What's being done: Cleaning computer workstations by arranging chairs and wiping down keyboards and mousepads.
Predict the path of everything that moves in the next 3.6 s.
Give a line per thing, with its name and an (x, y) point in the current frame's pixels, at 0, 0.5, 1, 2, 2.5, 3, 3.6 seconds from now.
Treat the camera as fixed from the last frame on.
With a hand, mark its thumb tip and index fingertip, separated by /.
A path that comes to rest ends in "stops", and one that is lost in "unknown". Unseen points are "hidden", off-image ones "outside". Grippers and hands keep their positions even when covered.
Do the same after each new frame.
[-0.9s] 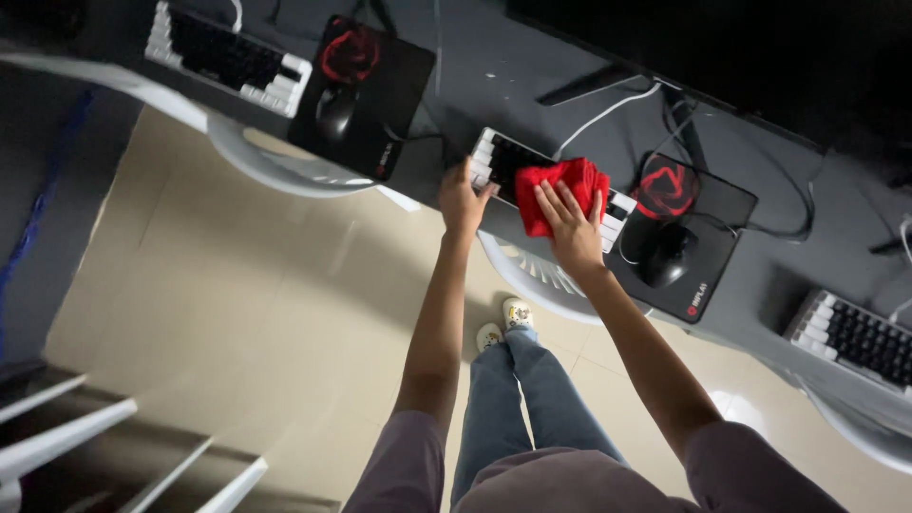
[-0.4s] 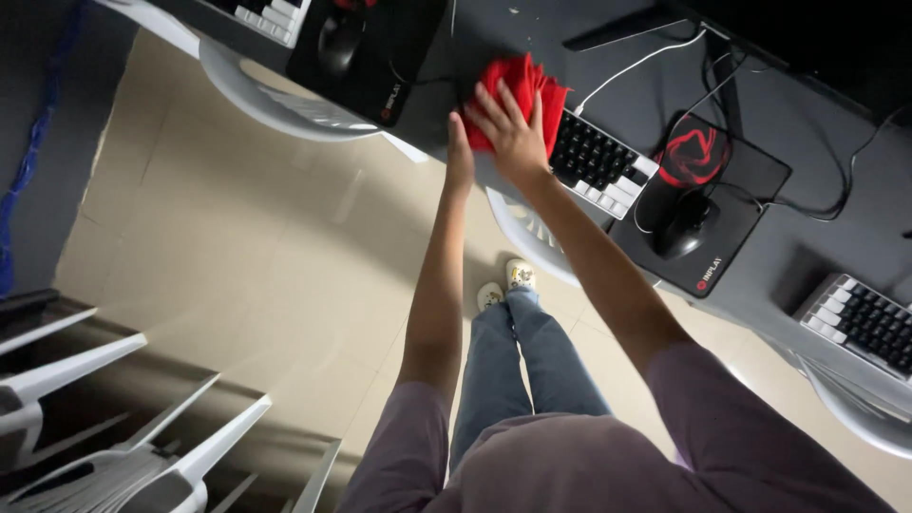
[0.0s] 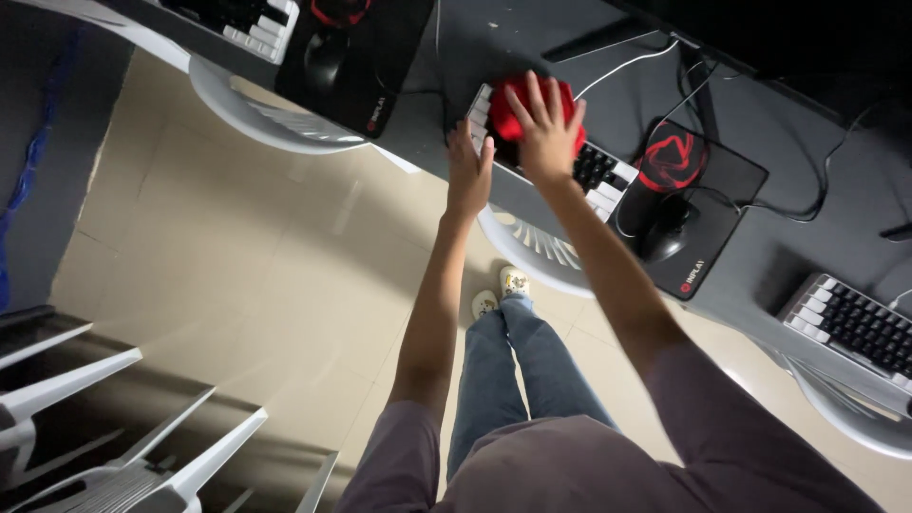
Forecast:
red cleaning cloth: (536, 114) (563, 173) (581, 162) (584, 193) stops
left hand: (489, 140)/(471, 118) (512, 158)/(477, 131) (522, 178)/(496, 151) (495, 409)/(449, 335) (509, 398)/(468, 318) (519, 411)/(478, 336) (499, 403)/(462, 330)
right hand: (519, 141)/(499, 99) (550, 208)/(526, 180) (551, 190)/(555, 141) (613, 416)/(730, 382) (629, 424)/(735, 385) (620, 433)/(723, 396) (613, 427)/(703, 384)

